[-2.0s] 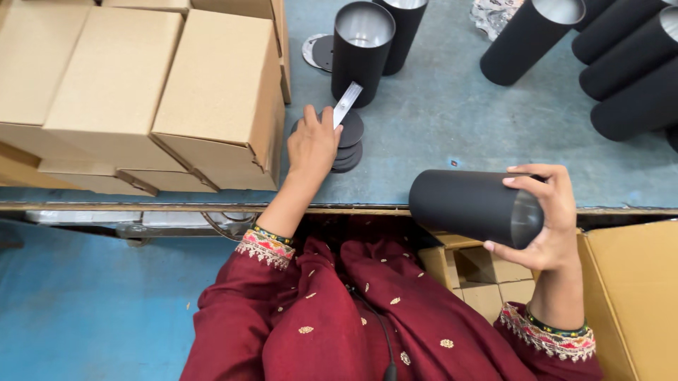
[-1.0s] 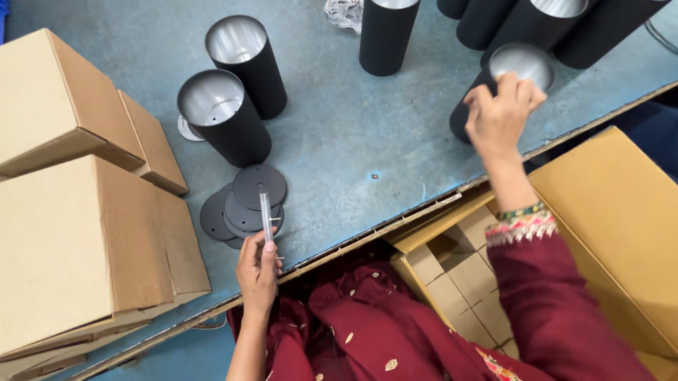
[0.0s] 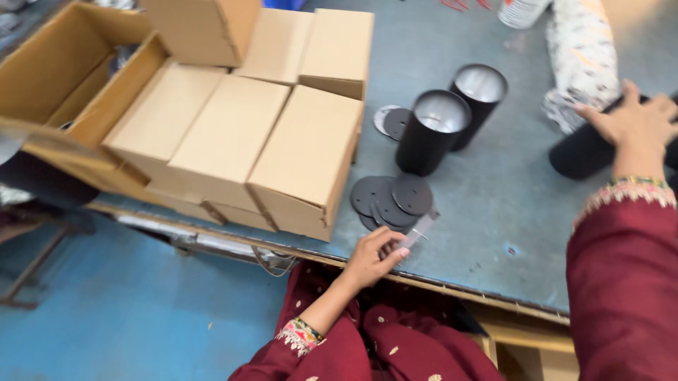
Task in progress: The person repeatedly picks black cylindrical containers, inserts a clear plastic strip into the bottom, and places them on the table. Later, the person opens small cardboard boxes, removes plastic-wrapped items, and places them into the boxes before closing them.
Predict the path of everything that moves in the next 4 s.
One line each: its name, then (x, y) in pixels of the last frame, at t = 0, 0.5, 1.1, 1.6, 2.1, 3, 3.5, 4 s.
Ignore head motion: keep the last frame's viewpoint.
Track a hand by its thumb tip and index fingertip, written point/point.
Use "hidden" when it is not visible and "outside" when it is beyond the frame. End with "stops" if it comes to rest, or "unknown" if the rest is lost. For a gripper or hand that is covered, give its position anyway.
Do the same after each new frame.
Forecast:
clear plastic strip with pins: (415, 234) (407, 235) (444, 263) (458, 285) (447, 291) (449, 351) (425, 291) (422, 289)
black cylindrical container: (591, 146) (596, 211) (519, 295) (527, 307) (522, 309) (490, 312) (489, 302) (488, 297)
black disc with holes: hidden hidden (473, 255) (472, 266) (462, 273) (436, 282) (426, 269) (430, 265)
left hand: (405, 252)/(403, 241) (399, 252)/(398, 241) (440, 287)/(444, 259) (452, 309)/(453, 283) (453, 306)/(446, 250) (431, 328)/(440, 288) (413, 312)/(427, 280) (421, 304)/(424, 271)
right hand: (568, 103)/(632, 68) (586, 209)/(651, 189) (572, 328)/(569, 279) (580, 346)/(587, 291) (570, 343)/(580, 287) (541, 336)/(533, 278) (538, 333)/(541, 277) (536, 323)/(540, 270)

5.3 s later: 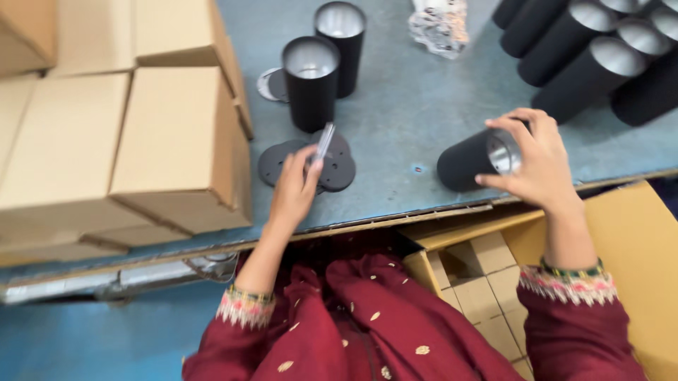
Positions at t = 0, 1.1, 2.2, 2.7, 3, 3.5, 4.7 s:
clear plastic strip with pins: (321, 148) (330, 194) (329, 199) (332, 194) (329, 199) (336, 198) (371, 211)
black cylindrical container: (479, 160) (575, 96) (580, 40) (605, 118) stops
black cylindrical container: (310, 84) (310, 84) (310, 84) (314, 89) (350, 111) (458, 160) (419, 194)
black disc with holes: hidden hidden hidden hidden hidden (421, 142) (377, 196)
left hand: (319, 164)/(315, 147) (328, 203)/(329, 193) (326, 207)/(327, 197) (328, 201)/(332, 192) (327, 204)/(330, 197) (339, 204)/(338, 185) (359, 215)/(368, 193)
right hand: (482, 179)/(492, 126) (558, 99)/(584, 84) outside (276, 82)/(277, 37) (361, 142)/(369, 86) (500, 176)/(484, 151) (462, 200)/(435, 162)

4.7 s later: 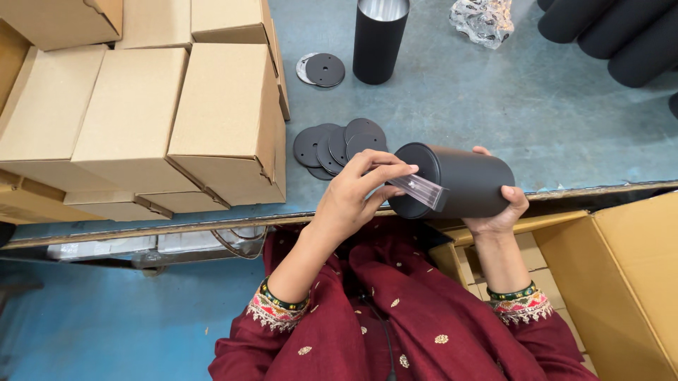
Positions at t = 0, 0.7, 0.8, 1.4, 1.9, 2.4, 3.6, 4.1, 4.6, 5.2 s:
clear plastic strip with pins: (413, 187) (413, 196) (417, 199) (388, 202) (381, 188) (359, 217) (339, 161) (342, 162) (352, 152) (391, 157)
black cylindrical container: (456, 182) (453, 186) (452, 188) (455, 190) (444, 191) (422, 199) (436, 125) (455, 126) (465, 148) (455, 162)
black disc with holes: (413, 180) (407, 184) (406, 186) (395, 189) (386, 192) hidden hidden hidden (433, 139) (415, 159)
left hand: (399, 192)/(412, 168) (400, 197)/(413, 176) (400, 199)/(414, 178) (381, 211)/(384, 178) (370, 195)/(377, 177) (363, 184)/(363, 170) (332, 164)/(337, 154) (335, 166)/(339, 157) (349, 166)/(347, 145) (389, 167)/(391, 145)
right hand: (506, 187)/(478, 148) (506, 189)/(477, 148) (505, 190)/(477, 149) (502, 203)/(490, 151) (491, 202)/(479, 155) (450, 232)/(460, 179) (455, 131)/(477, 94) (492, 124)/(491, 100) (511, 153)/(487, 124) (503, 164)/(479, 132)

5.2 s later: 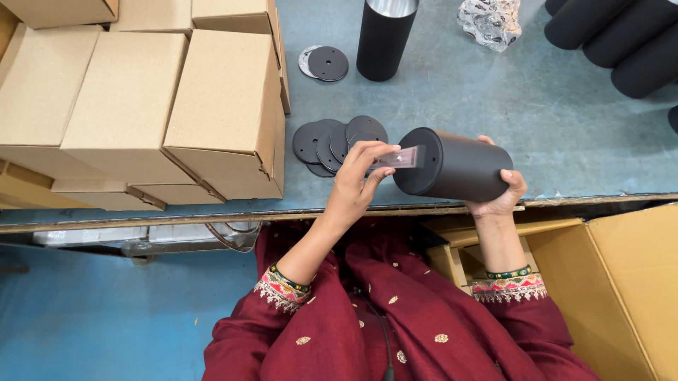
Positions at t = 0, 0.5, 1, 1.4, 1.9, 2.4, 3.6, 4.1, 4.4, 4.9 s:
clear plastic strip with pins: (394, 160) (406, 164) (409, 169) (397, 166) (374, 127) (344, 92) (354, 183) (360, 188) (376, 178) (382, 173)
black cylindrical container: (456, 166) (452, 171) (448, 174) (445, 171) (434, 163) (453, 141) (606, 110) (638, 80) hidden hidden
black disc with holes: (416, 161) (408, 167) (403, 171) (396, 168) (382, 156) (345, 116) (334, 129) stops
left hand: (392, 169)/(395, 148) (398, 178)/(401, 152) (396, 182)/(399, 156) (391, 180)/(380, 147) (373, 147)/(369, 142) (343, 110)/(331, 106) (350, 184)/(355, 182) (354, 195)/(353, 188) (371, 187)/(369, 180) (379, 185)/(375, 176)
right hand: (505, 172)/(482, 138) (502, 175)/(480, 140) (496, 176)/(475, 141) (493, 175)/(476, 139) (480, 168)/(470, 132) (479, 155)/(504, 106) (583, 115)/(613, 107) (618, 79)/(650, 63) unknown

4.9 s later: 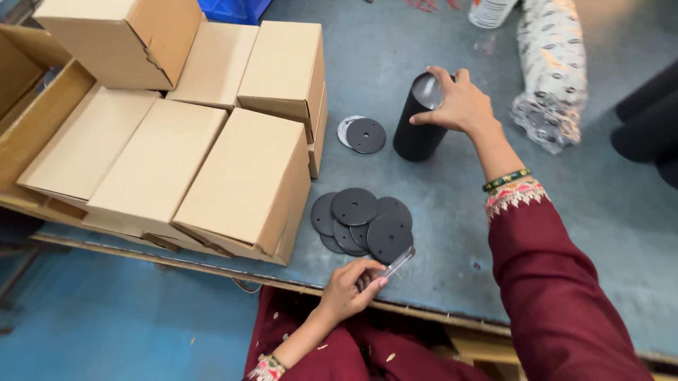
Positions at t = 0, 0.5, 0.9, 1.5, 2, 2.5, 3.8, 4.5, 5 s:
clear plastic strip with pins: (390, 269) (376, 264) (413, 303) (387, 301) (386, 304) (384, 314) (370, 292) (338, 219) (347, 187)
black cylindrical container: (424, 116) (516, 258) (494, 310) (473, 307) (462, 309) (464, 305) (445, 315) (464, 326) (532, 337)
black disc with holes: hidden (459, 243) (442, 294) (410, 295) (394, 298) (396, 284) (369, 292) (343, 213) (348, 211)
left hand: (384, 281)/(381, 269) (377, 261)/(385, 248) (399, 325)/(402, 293) (387, 320)/(384, 289) (384, 329)/(374, 286) (370, 312)/(384, 288) (365, 277)/(376, 272) (334, 210)/(344, 210) (348, 197)/(334, 190)
right hand: (416, 129)/(435, 72) (588, 285)/(565, 236) (569, 348)/(535, 272) (537, 339)/(513, 269) (527, 339)/(503, 268) (521, 344)/(511, 271) (488, 363)/(508, 276) (486, 371)/(540, 301) (527, 361)/(602, 321)

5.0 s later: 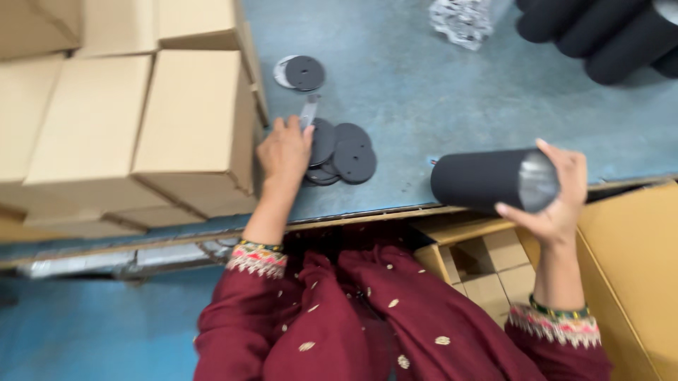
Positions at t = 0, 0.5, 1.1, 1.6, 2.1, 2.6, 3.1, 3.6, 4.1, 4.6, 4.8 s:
clear plastic strip with pins: (307, 119) (367, 197) (362, 206) (350, 216) (346, 209) (336, 210) (295, 155) (343, 197) stops
black cylindrical container: (494, 180) (526, 157) (605, 79) (625, 52) (621, 59) hidden hidden hidden hidden hidden hidden
left hand: (311, 128)/(296, 125) (369, 189)/(370, 182) (366, 198)/(364, 187) (353, 204)/(350, 191) (350, 200)/(350, 187) (340, 202)/(340, 190) (293, 178)/(288, 159) (352, 205)/(354, 188) (352, 138)/(313, 101) (348, 146)/(315, 105) (348, 151)/(322, 114)
right hand: (494, 204)/(540, 147) (494, 166)/(533, 157) (577, 86)/(618, 76) (607, 52)/(666, 21) (577, 187)/(597, 186) (446, 292)/(480, 283) (422, 270)/(442, 252) (438, 270)/(455, 243) (433, 261)/(452, 244) (473, 238)/(476, 236) (475, 238)/(476, 235)

